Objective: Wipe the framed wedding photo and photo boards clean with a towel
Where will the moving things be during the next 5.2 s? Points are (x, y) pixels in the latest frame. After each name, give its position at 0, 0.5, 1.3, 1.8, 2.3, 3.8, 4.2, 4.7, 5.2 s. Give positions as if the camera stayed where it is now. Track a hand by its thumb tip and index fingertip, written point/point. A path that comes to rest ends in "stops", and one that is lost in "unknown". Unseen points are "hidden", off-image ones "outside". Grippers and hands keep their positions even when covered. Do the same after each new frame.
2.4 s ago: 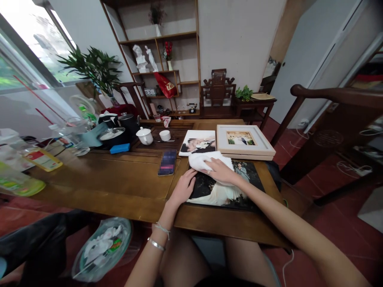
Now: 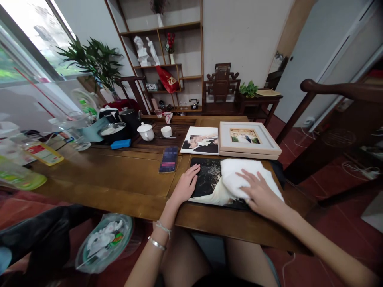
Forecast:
white towel: (248, 179) (240, 169) (234, 176) (235, 175) (227, 182) (229, 166) (230, 177) (249, 171) (234, 186)
right hand: (251, 200)/(237, 193) (231, 181)/(225, 175) (218, 189)/(215, 180) (217, 187)/(216, 181) (218, 201)/(211, 192) (224, 177)/(215, 169) (224, 194)/(215, 187) (246, 186)/(237, 179) (236, 210)/(226, 202)

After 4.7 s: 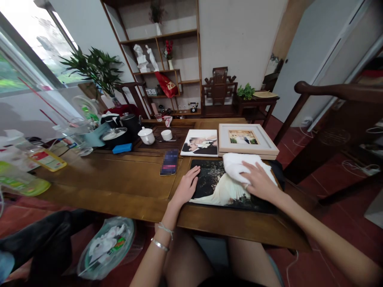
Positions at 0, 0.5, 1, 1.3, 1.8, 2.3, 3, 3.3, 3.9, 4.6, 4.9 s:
white towel: (248, 171) (234, 186) (248, 211) (243, 175) (240, 200) (240, 195) (229, 196) (248, 174) (246, 177) (237, 186) (236, 166)
right hand: (246, 185)/(237, 179) (237, 209)/(226, 202) (254, 234)/(236, 225) (240, 190)/(233, 185) (230, 226)/(231, 217) (226, 215)/(227, 209) (218, 216)/(218, 211) (240, 187)/(238, 185) (241, 190)/(237, 187) (230, 206)/(228, 203) (223, 175)/(221, 173)

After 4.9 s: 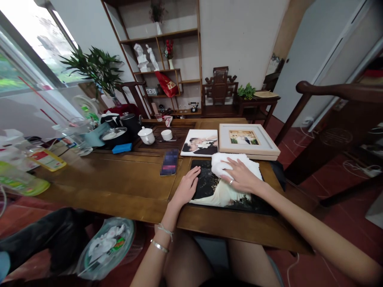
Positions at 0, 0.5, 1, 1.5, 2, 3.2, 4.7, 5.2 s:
white towel: (236, 167) (234, 180) (229, 206) (220, 195) (230, 173) (235, 179) (244, 178) (237, 199)
right hand: (223, 176)/(222, 174) (219, 196)/(218, 189) (213, 229)/(209, 218) (201, 214)/(200, 204) (219, 177)/(213, 171) (230, 194)/(221, 186) (242, 194)/(233, 188) (242, 223)/(230, 216)

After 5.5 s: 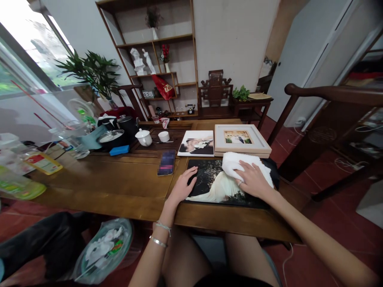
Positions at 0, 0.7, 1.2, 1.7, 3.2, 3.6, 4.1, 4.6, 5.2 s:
white towel: (247, 168) (246, 169) (230, 170) (222, 187) (226, 166) (243, 178) (238, 169) (225, 181) (220, 188)
right hand: (238, 181)/(231, 173) (237, 180)/(232, 172) (224, 183)/(215, 174) (215, 205)/(207, 197) (218, 174)/(214, 168) (233, 194)/(227, 185) (226, 180)/(221, 173) (215, 197)/(209, 188) (208, 207)/(202, 196)

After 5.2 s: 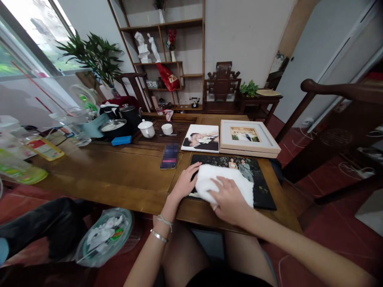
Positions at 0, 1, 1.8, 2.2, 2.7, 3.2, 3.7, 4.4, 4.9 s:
white towel: (224, 186) (235, 172) (232, 197) (245, 165) (239, 200) (240, 168) (252, 166) (257, 176) (247, 164)
right hand: (212, 204)/(206, 193) (222, 186)/(218, 178) (224, 220)/(218, 212) (241, 177)/(236, 171) (240, 223)/(233, 219) (232, 181)/(225, 174) (244, 177)/(239, 171) (249, 190)/(242, 185) (242, 178)/(235, 173)

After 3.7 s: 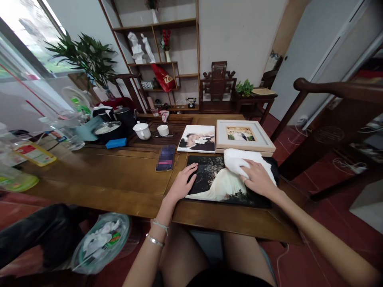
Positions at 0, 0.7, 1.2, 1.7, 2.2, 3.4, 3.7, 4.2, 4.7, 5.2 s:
white towel: (248, 166) (252, 175) (242, 163) (234, 180) (225, 199) (222, 193) (219, 182) (232, 186) (211, 164) (243, 191)
right hand: (240, 177)/(235, 171) (245, 190)/(238, 184) (238, 177)/(231, 173) (231, 198)/(221, 192) (217, 224)/(209, 214) (208, 213)/(204, 202) (202, 201)/(200, 192) (221, 200)/(216, 194) (200, 165)/(198, 159) (243, 212)/(236, 209)

